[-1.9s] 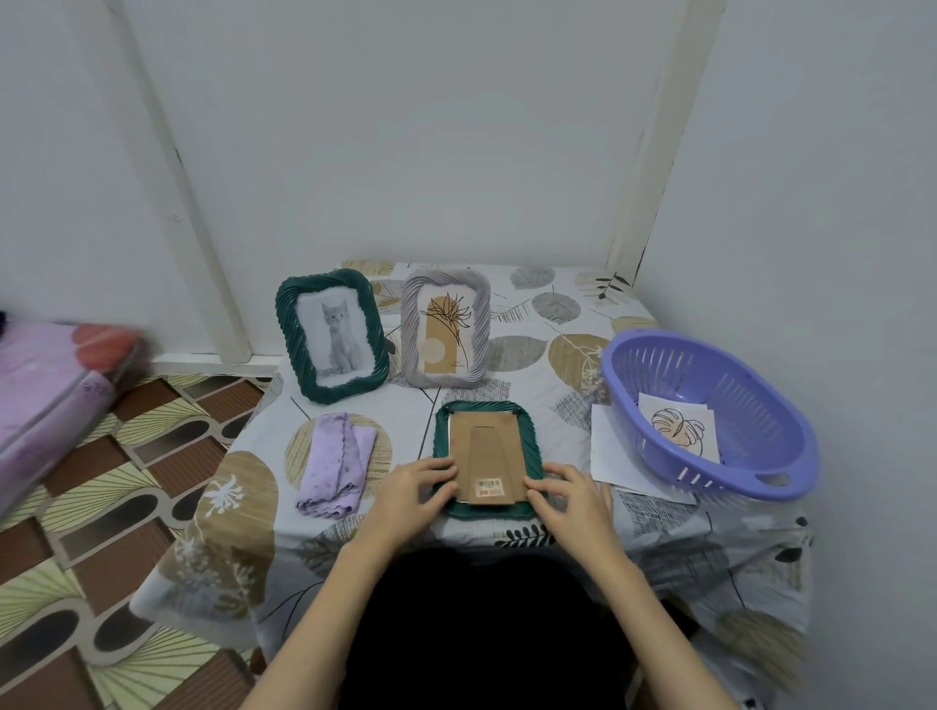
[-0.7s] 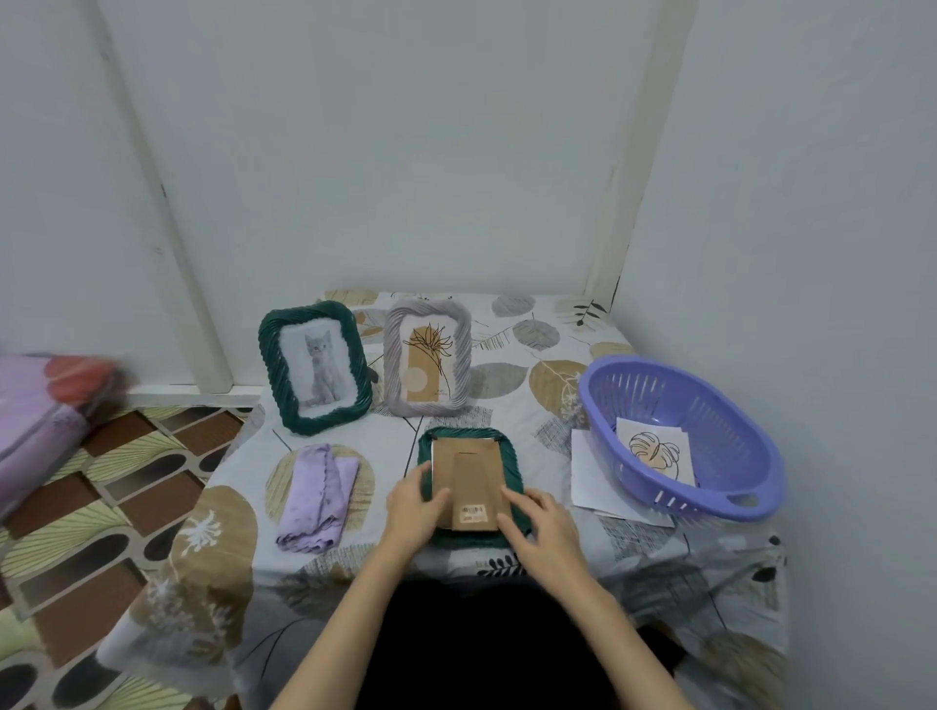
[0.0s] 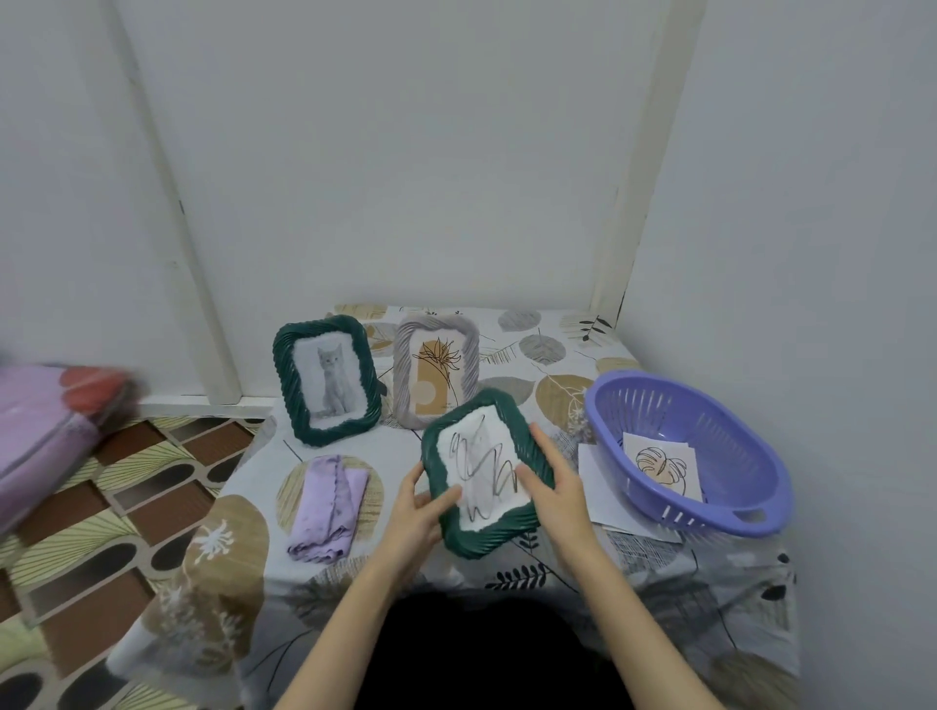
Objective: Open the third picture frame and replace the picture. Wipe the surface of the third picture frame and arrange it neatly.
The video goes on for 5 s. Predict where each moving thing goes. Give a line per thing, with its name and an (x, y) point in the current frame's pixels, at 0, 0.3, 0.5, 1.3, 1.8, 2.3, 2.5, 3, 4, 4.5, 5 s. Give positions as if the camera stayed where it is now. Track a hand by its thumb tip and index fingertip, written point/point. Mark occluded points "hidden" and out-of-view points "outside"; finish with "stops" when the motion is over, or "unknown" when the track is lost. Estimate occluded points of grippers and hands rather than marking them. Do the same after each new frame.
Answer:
green picture frame: (486, 471) (459, 502) (454, 512) stops
lilac cloth: (328, 508) (328, 508) (328, 508) (415, 481) (477, 502) (446, 503) (455, 486) (451, 478) (433, 489) (437, 500) (457, 465)
left hand: (460, 494)/(434, 466) (428, 501)/(406, 470) (427, 501)/(408, 475) (415, 463)/(412, 450) (408, 488)/(406, 465) (401, 500)/(409, 464) stops
right hand: (519, 465)/(527, 424) (472, 516)/(508, 481) (469, 545)/(508, 485) (448, 448)/(445, 424) (464, 526)/(469, 488) (439, 515)/(435, 483) (455, 505)/(445, 491) (456, 490)/(451, 473) (435, 506)/(428, 485) (449, 502)/(443, 481) (459, 476)/(445, 458)

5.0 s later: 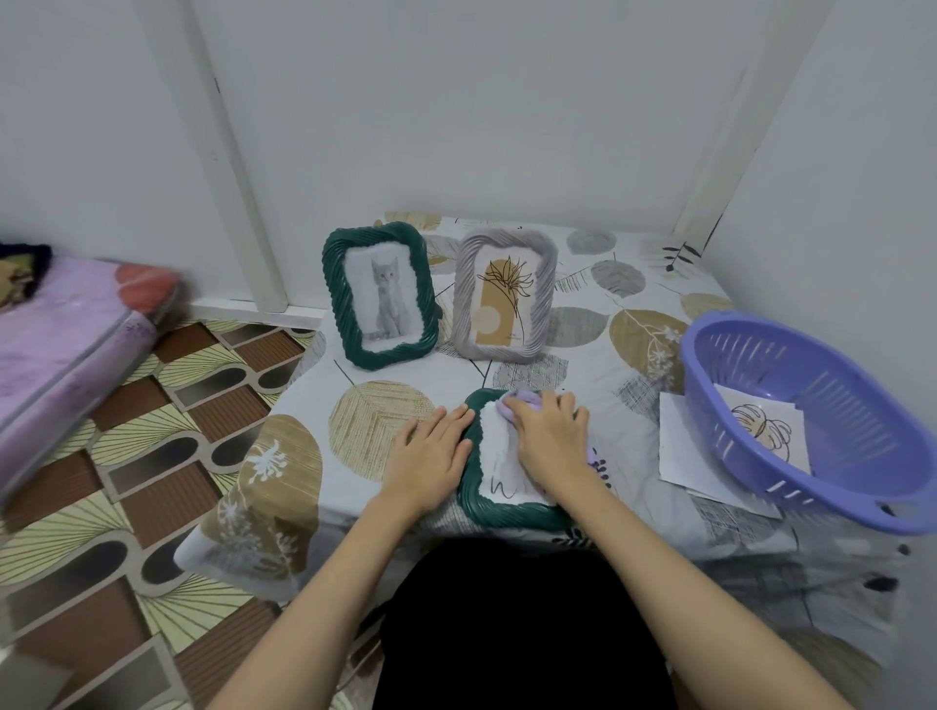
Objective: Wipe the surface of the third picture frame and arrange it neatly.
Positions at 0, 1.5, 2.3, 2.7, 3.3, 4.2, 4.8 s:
lilac cloth: (524, 407) (506, 418) (511, 465) (505, 469) (554, 481) (540, 438) (558, 474)
right hand: (525, 418)/(510, 396) (504, 441)/(485, 428) (494, 491)/(483, 493) (500, 482)/(492, 475) (565, 489)/(545, 480) (542, 442)/(530, 432) (553, 501)/(537, 469)

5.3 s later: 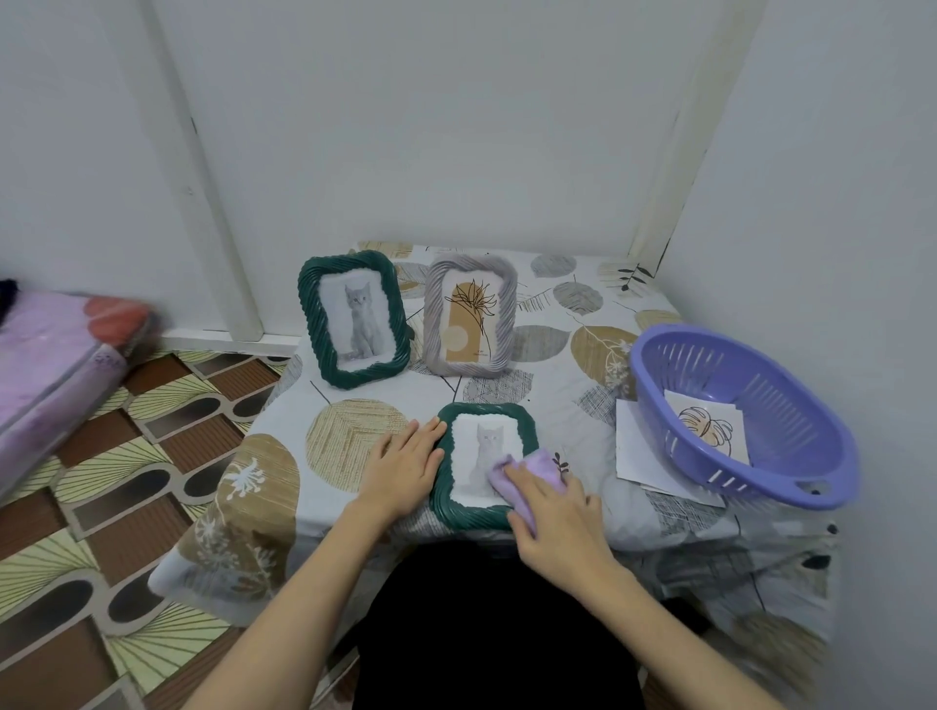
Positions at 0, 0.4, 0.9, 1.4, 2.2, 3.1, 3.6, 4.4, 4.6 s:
green picture frame: (486, 466) (486, 466) (486, 466) (499, 461) (552, 407) (582, 326) stops
lilac cloth: (529, 479) (499, 441) (373, 455) (354, 449) stops
left hand: (438, 447)/(444, 418) (468, 406)/(487, 408) (368, 445)/(370, 416) (459, 451)/(441, 415) (501, 371)/(495, 332) (546, 308)/(557, 261) (545, 313)/(562, 266) (617, 425)/(610, 405) (644, 444)/(611, 415)
right hand: (514, 504)/(507, 454) (513, 422)/(511, 388) (542, 465)/(550, 446) (535, 467)/(545, 453) (591, 413)/(590, 354) (613, 324)/(628, 271) (613, 332)/(609, 291) (774, 410)/(783, 377) (804, 439)/(807, 414)

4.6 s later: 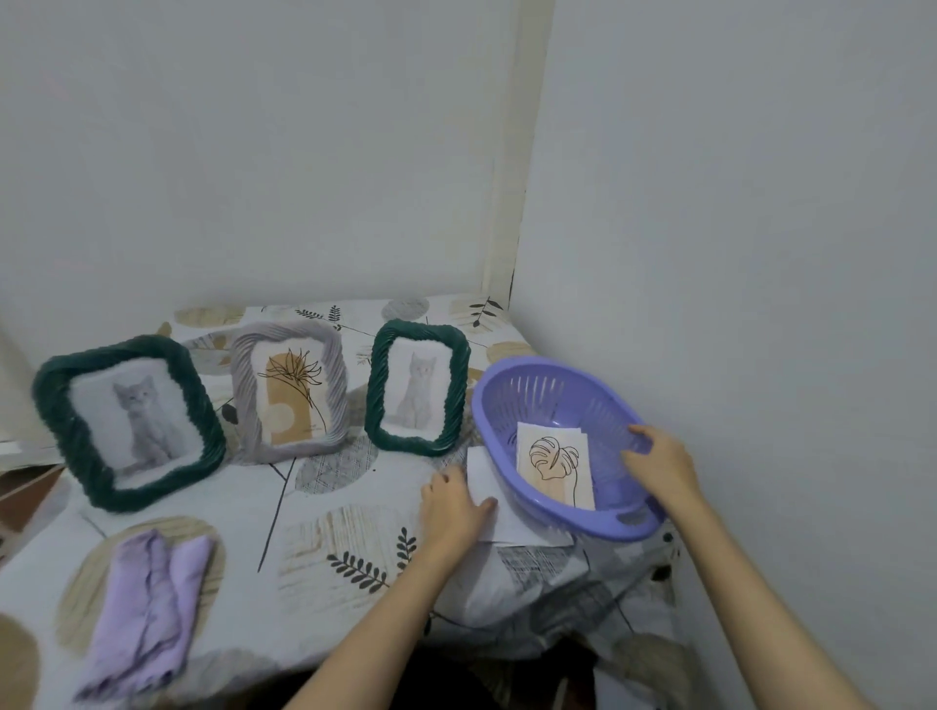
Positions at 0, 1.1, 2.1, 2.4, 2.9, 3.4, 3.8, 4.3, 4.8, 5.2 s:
lilac cloth: (146, 612) (146, 612) (146, 612) (146, 612) (146, 612) (146, 612) (146, 612) (184, 584) (152, 601) (135, 597)
purple plastic basket: (570, 447) (606, 420) (565, 448) stops
stack of paper pictures: (505, 509) (516, 474) (560, 396) (562, 413) (567, 450) (559, 465) (557, 456) stops
left hand: (493, 496)/(460, 469) (508, 488)/(511, 457) (528, 388)/(561, 404) (551, 406)/(531, 372) (536, 442)/(543, 438) (538, 449)/(545, 449) (357, 422)/(370, 408) (191, 622)/(134, 591) (12, 635)/outside (142, 663)/(123, 651)
right hand: (628, 459)/(629, 432) (684, 458)/(684, 421) (563, 392)/(563, 382) (585, 411)/(573, 395) (602, 440)/(599, 426) (593, 439)/(593, 428) (458, 424)/(436, 405) (247, 588)/(205, 583) (179, 593)/(202, 565) (197, 583)/(180, 589)

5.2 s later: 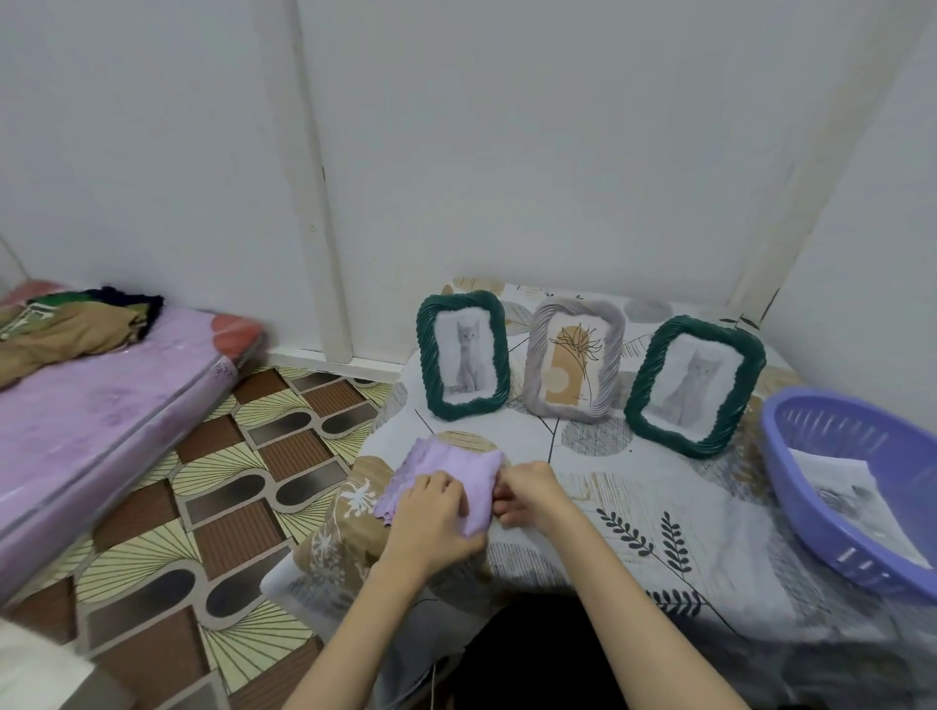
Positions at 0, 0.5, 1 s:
lilac cloth: (444, 483) (418, 478) (435, 467)
left hand: (485, 528)/(456, 516) (391, 492)/(390, 481) (456, 460)/(438, 430)
right hand: (501, 489)/(493, 488) (431, 458)/(429, 432) (487, 460)/(487, 423)

